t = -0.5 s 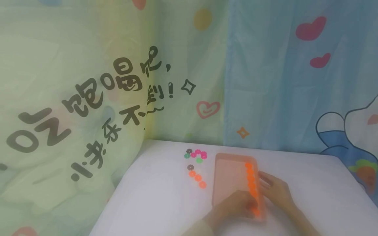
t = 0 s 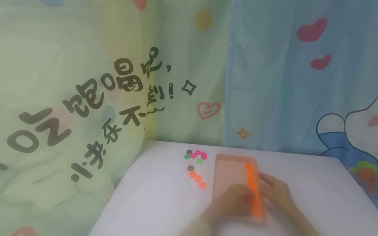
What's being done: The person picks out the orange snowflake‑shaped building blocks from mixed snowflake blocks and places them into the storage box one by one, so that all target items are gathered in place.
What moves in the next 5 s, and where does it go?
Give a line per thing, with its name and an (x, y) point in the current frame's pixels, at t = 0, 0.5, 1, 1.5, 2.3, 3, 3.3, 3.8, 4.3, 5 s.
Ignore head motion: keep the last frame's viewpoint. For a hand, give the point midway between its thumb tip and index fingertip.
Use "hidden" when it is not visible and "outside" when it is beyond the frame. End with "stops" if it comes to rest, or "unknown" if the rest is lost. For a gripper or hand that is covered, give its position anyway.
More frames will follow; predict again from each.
orange snowflake block: (193, 174) (193, 174) (193, 174) (193, 174) (193, 175) (192, 174) (192, 173) (193, 173) (194, 173) (202, 164)

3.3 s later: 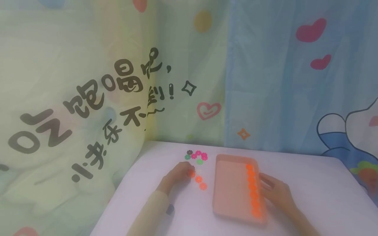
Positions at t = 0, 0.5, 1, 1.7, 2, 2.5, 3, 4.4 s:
orange snowflake block: (193, 174) (193, 173) (195, 173) (202, 164) (210, 160) (222, 160) (231, 160) (239, 165)
left hand: (197, 171) (197, 170) (199, 171) (205, 159) (213, 156) (224, 156) (232, 158) (240, 163)

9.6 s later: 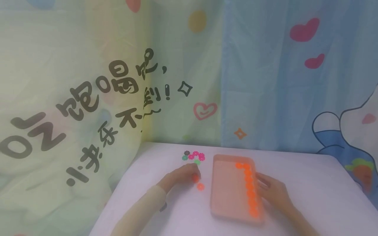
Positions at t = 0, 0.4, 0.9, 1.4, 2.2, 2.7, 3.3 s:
orange snowflake block: (196, 178) (195, 178) (196, 178) (194, 177) (197, 171) (199, 164) (208, 160)
left hand: (202, 177) (202, 177) (203, 177) (200, 174) (202, 167) (203, 160) (213, 156)

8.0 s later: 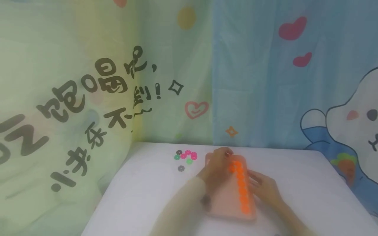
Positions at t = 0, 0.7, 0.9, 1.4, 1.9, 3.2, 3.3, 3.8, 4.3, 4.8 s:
orange snowflake block: (193, 186) (193, 186) (193, 186) (194, 186) (194, 186) (194, 181) (194, 180) (197, 172) (207, 161) (220, 153)

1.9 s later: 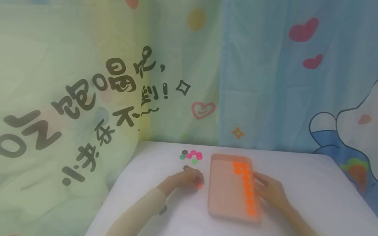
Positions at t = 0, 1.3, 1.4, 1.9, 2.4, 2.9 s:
orange snowflake block: (199, 186) (200, 181) (200, 180) (203, 172) (212, 162) (226, 154)
left hand: (204, 183) (207, 180) (207, 180) (209, 170) (218, 159) (230, 153)

